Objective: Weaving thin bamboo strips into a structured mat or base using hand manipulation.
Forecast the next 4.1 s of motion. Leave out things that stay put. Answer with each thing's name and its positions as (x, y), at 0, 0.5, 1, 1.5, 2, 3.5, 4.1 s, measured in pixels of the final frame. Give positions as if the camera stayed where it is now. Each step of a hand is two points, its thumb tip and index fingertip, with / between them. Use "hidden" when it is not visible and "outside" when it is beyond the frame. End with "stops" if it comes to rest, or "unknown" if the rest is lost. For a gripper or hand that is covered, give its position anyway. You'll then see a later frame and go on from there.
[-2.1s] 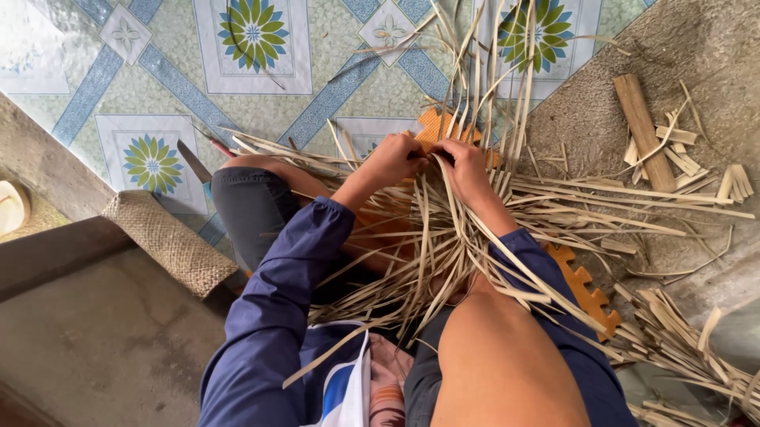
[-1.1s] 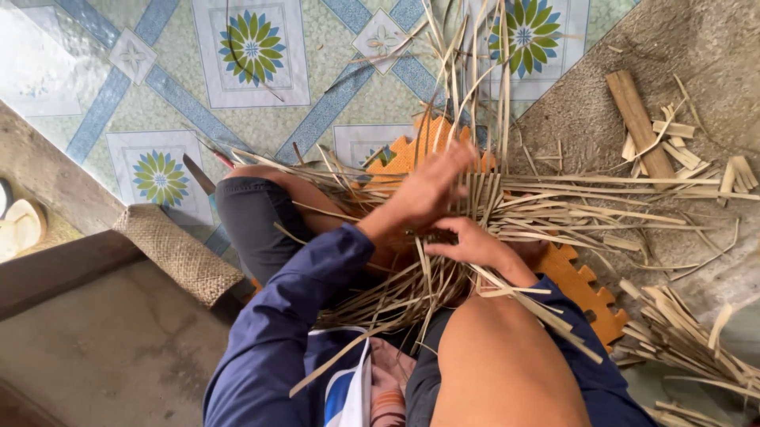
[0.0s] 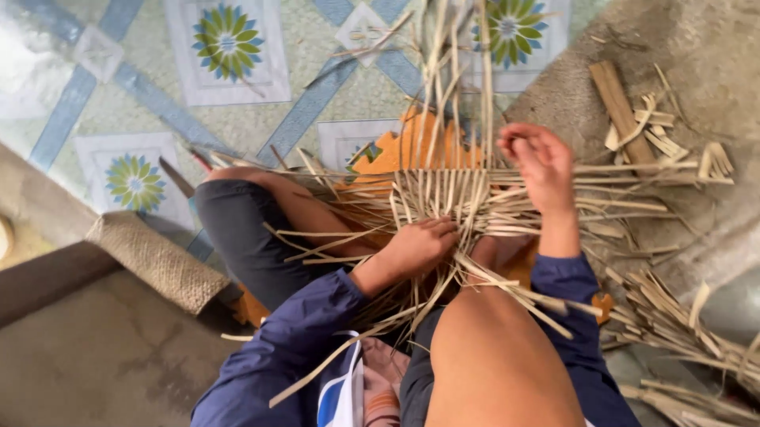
left hand: (454, 242)/(459, 232) (357, 175)/(364, 174) (367, 211)/(370, 190) (386, 236)/(384, 232) (380, 252)/(381, 234) (380, 206)/(383, 207) (378, 224)/(376, 225)
right hand: (514, 140)/(511, 125) (440, 205)/(436, 187) (410, 217)/(402, 204) (415, 212)/(395, 200) (429, 213)/(395, 197) (415, 234)/(406, 235) (424, 229)/(405, 227)

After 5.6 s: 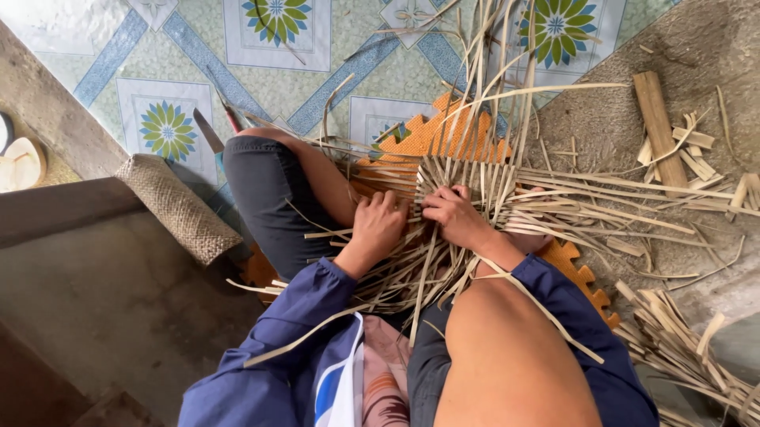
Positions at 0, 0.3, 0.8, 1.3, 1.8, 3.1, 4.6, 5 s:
left hand: (400, 213)/(401, 207) (403, 214)/(402, 205) (403, 208)/(410, 182) (397, 198)/(405, 159) (398, 159)/(398, 146) (425, 155)/(420, 153) (412, 219)/(411, 203) (408, 211)/(409, 184)
right hand: (437, 218)/(426, 218) (443, 220)/(423, 209) (443, 221)/(426, 210) (442, 220)/(417, 205) (439, 240)/(418, 208) (438, 159)/(439, 155) (426, 214)/(433, 213) (423, 213)/(433, 210)

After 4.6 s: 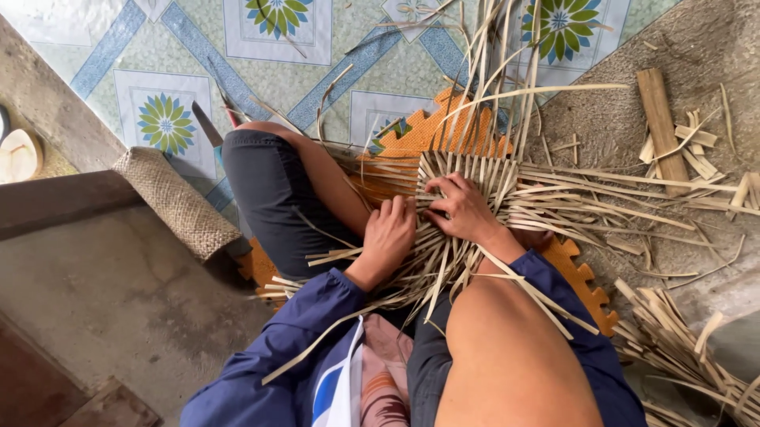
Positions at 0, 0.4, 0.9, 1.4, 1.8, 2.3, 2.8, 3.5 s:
left hand: (413, 216)/(411, 200) (408, 208)/(410, 180) (403, 205)/(406, 181) (405, 204)/(400, 202) (410, 205)/(408, 203) (410, 200)/(411, 180) (404, 192)/(408, 174) (390, 179)/(400, 172)

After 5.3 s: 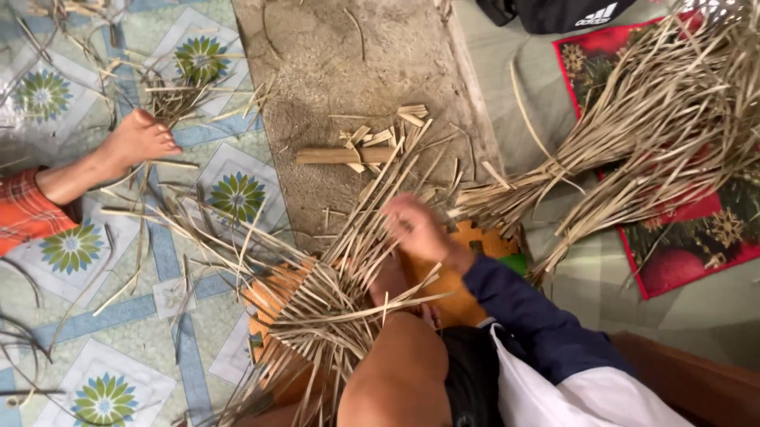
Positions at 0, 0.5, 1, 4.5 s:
long thin bamboo strip: hidden (413, 160) (456, 260) outside
right hand: (390, 222)/(390, 220) (426, 185)/(424, 185) (315, 288)/(304, 280) (268, 157)/(248, 132)

